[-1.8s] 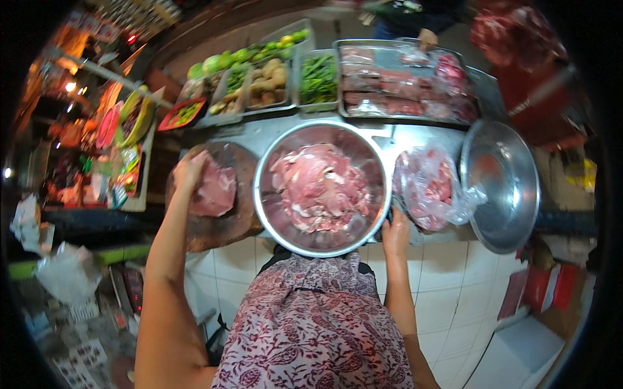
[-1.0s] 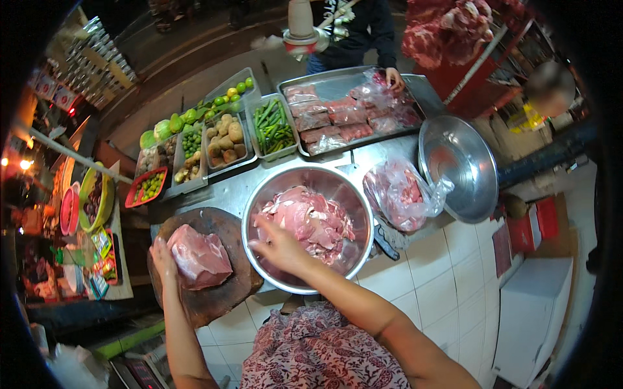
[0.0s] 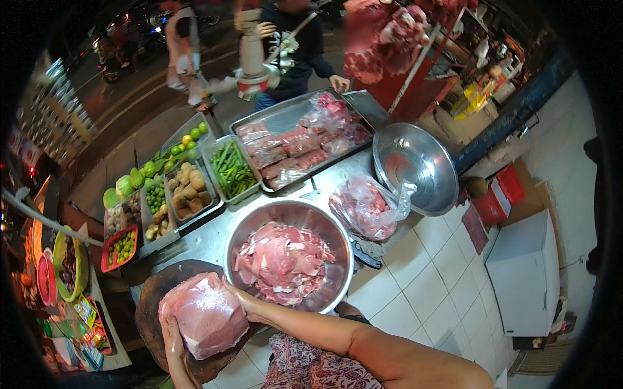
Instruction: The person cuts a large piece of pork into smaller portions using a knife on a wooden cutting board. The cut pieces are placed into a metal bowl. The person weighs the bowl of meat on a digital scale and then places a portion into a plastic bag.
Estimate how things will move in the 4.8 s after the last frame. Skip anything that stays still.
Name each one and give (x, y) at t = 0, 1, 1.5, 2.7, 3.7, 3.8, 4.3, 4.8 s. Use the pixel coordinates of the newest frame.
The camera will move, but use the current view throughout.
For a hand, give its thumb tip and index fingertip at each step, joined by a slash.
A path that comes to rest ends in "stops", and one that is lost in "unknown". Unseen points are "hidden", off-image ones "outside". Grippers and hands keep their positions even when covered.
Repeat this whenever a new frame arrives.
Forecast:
large chunk of raw pork: (205, 315) (416, 188) (406, 183) (401, 175) stops
left hand: (167, 312)/(168, 302) (408, 169)/(389, 172) (408, 185)/(397, 184) (213, 316)/(195, 316) stops
right hand: (221, 276)/(206, 291) (437, 167)/(421, 171) (425, 175)/(415, 178) (409, 206)/(410, 206) (405, 212)/(405, 213) stops

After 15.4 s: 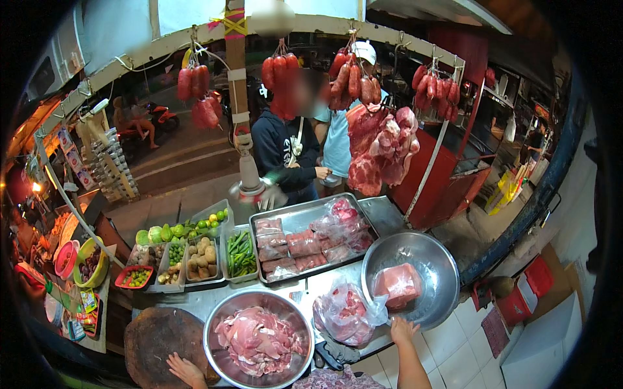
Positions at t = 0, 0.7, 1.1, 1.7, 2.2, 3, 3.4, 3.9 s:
right hand: (394, 319)/(396, 320) (393, 319)/(393, 322) (393, 319)/(394, 320) (394, 320)/(397, 321) (397, 318)/(399, 316) (377, 274)/(384, 262) (359, 239)/(356, 231) (339, 248)/(338, 241)

